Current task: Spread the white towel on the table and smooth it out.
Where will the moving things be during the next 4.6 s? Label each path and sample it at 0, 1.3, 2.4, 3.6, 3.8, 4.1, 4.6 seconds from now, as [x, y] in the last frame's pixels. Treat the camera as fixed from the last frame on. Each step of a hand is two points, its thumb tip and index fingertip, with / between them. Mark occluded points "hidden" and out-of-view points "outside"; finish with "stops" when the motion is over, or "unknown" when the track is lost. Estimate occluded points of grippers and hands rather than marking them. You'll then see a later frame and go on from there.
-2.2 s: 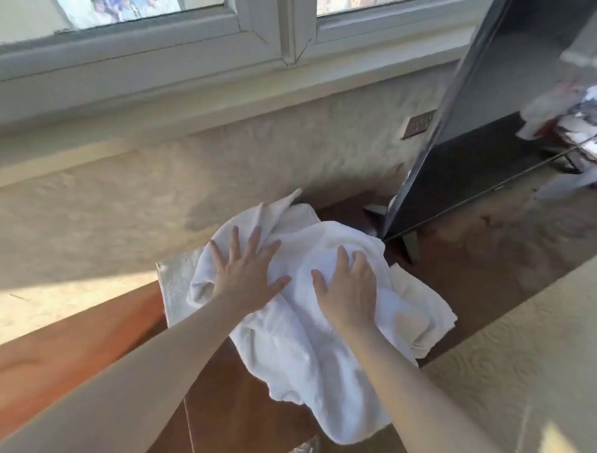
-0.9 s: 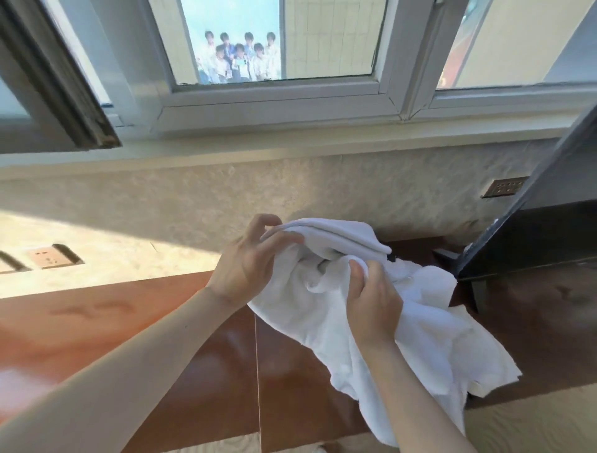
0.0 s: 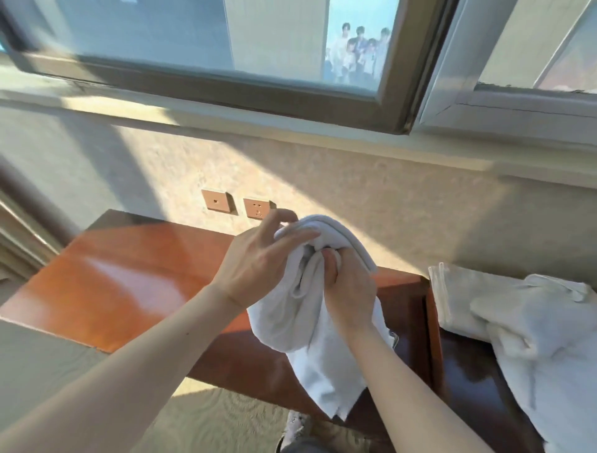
white towel with embossed lettering: [315, 313] [262, 305] [259, 302] [237, 287] [242, 291] [238, 290] [233, 288]
left hand: [283, 238]/[315, 227] [189, 306]/[201, 282] [212, 255]/[211, 254] [198, 267]/[203, 268] [192, 246]/[192, 256] [201, 243]/[195, 251] [184, 245]/[181, 249]
right hand: [331, 249]/[331, 265] [209, 308]/[225, 289] [220, 299]/[237, 280] [216, 293]/[234, 274] [216, 297]/[228, 276] [213, 300]/[227, 279] [224, 253]/[234, 242]

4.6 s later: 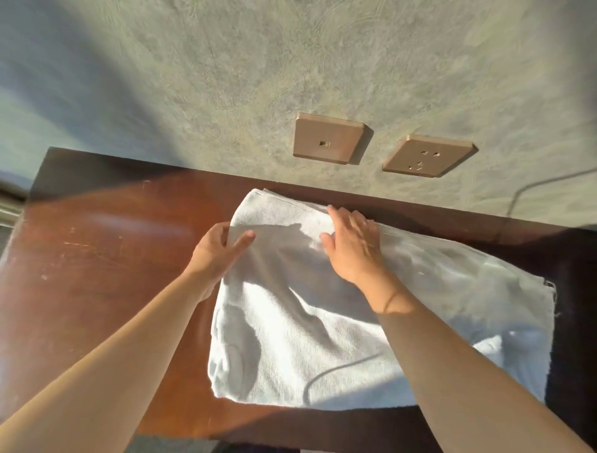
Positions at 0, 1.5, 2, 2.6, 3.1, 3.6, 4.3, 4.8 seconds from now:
white towel with embossed lettering: [373, 308] [377, 307] [368, 312] [383, 317] [415, 341] [420, 340] [440, 341] [452, 337]
left hand: [253, 229]/[239, 229] [213, 363]/[208, 376] [323, 366]/[320, 341] [415, 388]/[418, 360] [426, 366]/[416, 361] [496, 338]/[487, 324] [531, 340]/[502, 295] outside/[583, 296]
right hand: [325, 232]/[332, 206] [288, 299]/[294, 262] [388, 344]/[383, 333] [495, 400]/[518, 392] [529, 414]/[535, 411] [527, 420]/[538, 416] [548, 448]/outside [536, 451]/outside

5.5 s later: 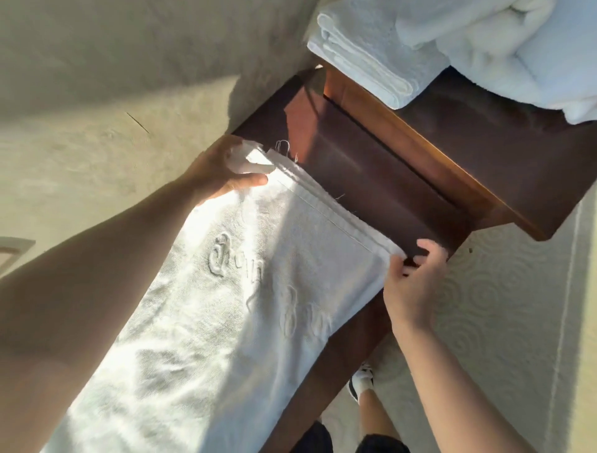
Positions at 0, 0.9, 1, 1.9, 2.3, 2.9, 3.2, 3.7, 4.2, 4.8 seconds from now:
white towel with embossed lettering: [205, 341] [198, 315] [197, 321] [211, 336] [208, 343] [219, 349] [215, 343] stops
left hand: [268, 180]/[251, 148] [312, 288]/[311, 254] [308, 290]/[308, 256] [318, 322]/[317, 280] [329, 341]/[329, 301] [305, 329]/[303, 292] [292, 325]/[277, 287] [293, 333]/[265, 292] [296, 330]/[262, 292] [268, 285]/[243, 254]
right hand: [393, 255]/[416, 242] [387, 274]/[382, 278] [388, 277]/[378, 281] [363, 313]/[360, 317] [371, 289]/[368, 293] [390, 258]/[403, 232] [375, 248]/[385, 213] [318, 237]/[313, 200] [306, 284]/[297, 243] [245, 219]/[225, 193]

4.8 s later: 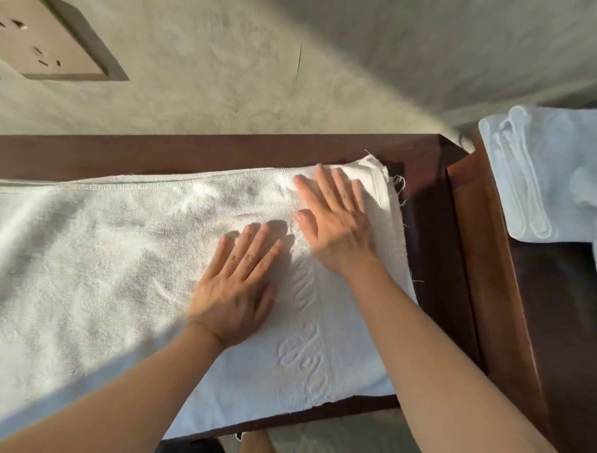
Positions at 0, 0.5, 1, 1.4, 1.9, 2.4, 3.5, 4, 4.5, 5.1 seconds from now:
left hand: [270, 282]/[273, 238] [270, 282]/[265, 233] [269, 278]/[271, 235] [269, 280]/[272, 236] [268, 278]/[270, 234] [269, 281]/[259, 232] [269, 280]/[255, 229] [243, 312]/[245, 267] [156, 361]/[146, 309] [12, 239]/outside
right hand: [301, 212]/[303, 176] [363, 182]/[376, 156] [314, 182]/[325, 143] [309, 173]/[313, 166] [317, 157]/[331, 159] [330, 186]/[353, 157] [284, 318]/[308, 274] [290, 340]/[298, 291] [169, 321]/[181, 275] [156, 318]/[174, 275]

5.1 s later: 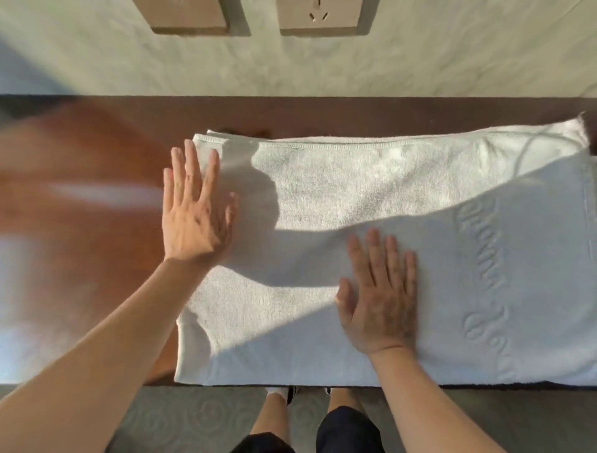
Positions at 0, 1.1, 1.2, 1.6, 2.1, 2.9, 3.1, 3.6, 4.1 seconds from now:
left hand: [230, 193]/[209, 153] [359, 170]/[347, 128] [351, 168]/[337, 136] [342, 158]/[320, 136] [302, 133]/[274, 125] [274, 311]/[270, 267] [271, 303]/[257, 260] [396, 293]/[385, 248] [398, 294]/[390, 245]
right hand: [347, 276]/[359, 237] [353, 278]/[360, 235] [352, 278]/[360, 235] [352, 277]/[360, 236] [354, 276]/[361, 234] [355, 276]/[362, 234] [352, 278]/[359, 235] [460, 291]/[474, 251] [502, 201]/[511, 165]

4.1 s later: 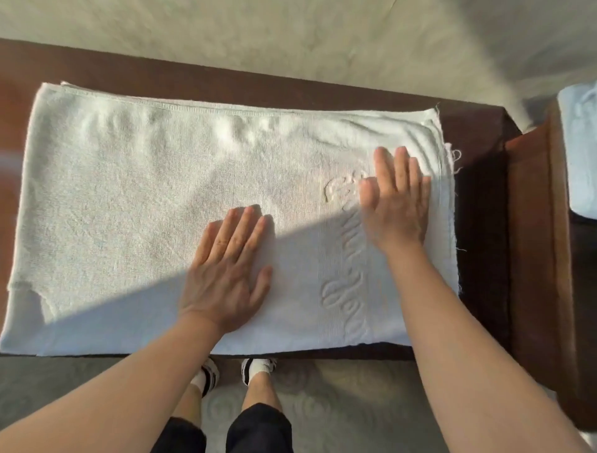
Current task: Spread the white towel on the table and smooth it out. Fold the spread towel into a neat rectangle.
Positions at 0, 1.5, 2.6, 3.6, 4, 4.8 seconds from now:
white towel with embossed lettering: [238, 224] [238, 224] [267, 254] [261, 242] [225, 244] [132, 223]
left hand: [265, 265]/[259, 216] [265, 271]/[267, 232] [397, 321]/[385, 304] [386, 229]/[385, 228] [314, 128]/[317, 148] [43, 142]/[27, 135]
right hand: [366, 182]/[380, 151] [367, 289]/[397, 254] [449, 316]/[447, 316] [406, 311]/[398, 305] [240, 323]/[238, 315] outside

